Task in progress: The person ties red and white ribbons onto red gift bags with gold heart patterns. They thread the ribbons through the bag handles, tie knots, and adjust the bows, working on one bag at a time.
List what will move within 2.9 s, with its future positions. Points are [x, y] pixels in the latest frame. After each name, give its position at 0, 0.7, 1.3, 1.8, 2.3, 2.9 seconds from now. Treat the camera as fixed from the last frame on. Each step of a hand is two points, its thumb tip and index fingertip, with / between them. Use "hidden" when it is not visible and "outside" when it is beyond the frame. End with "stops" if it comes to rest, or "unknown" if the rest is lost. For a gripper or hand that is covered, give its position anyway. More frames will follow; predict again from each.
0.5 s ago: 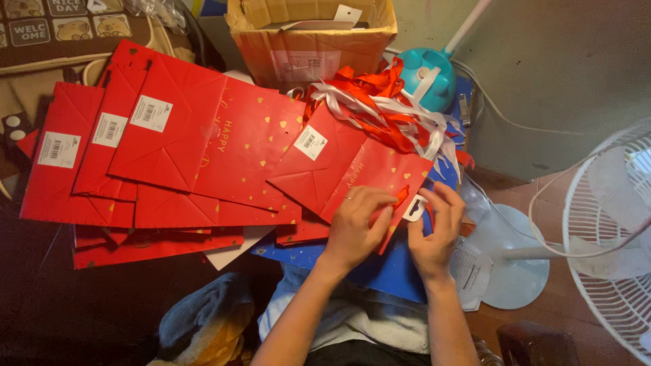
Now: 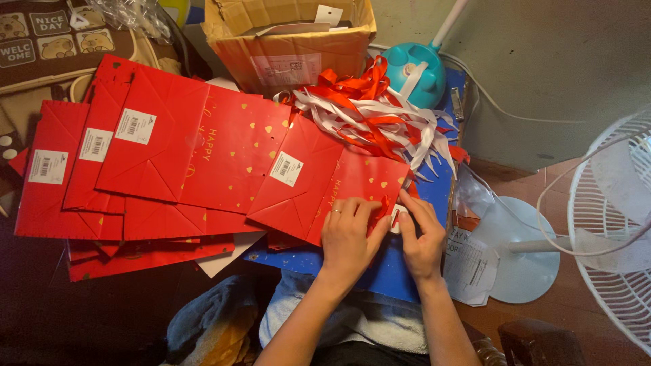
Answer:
red gift bag with gold hearts: [328, 184] [322, 199] [324, 214] stops
red ribbon: [387, 215] [406, 196] [381, 220] [376, 219] [374, 214] [373, 227]
left hand: [384, 219]/[376, 206] [376, 220]/[368, 219] [375, 228]/[366, 222] [368, 207]/[371, 195] [376, 211]/[371, 211] [367, 220]/[364, 222]
right hand: [405, 215]/[405, 193] [404, 214]/[401, 205] [385, 222]/[392, 210] [382, 227]/[383, 205] [379, 229]/[383, 208] [385, 236]/[378, 213]

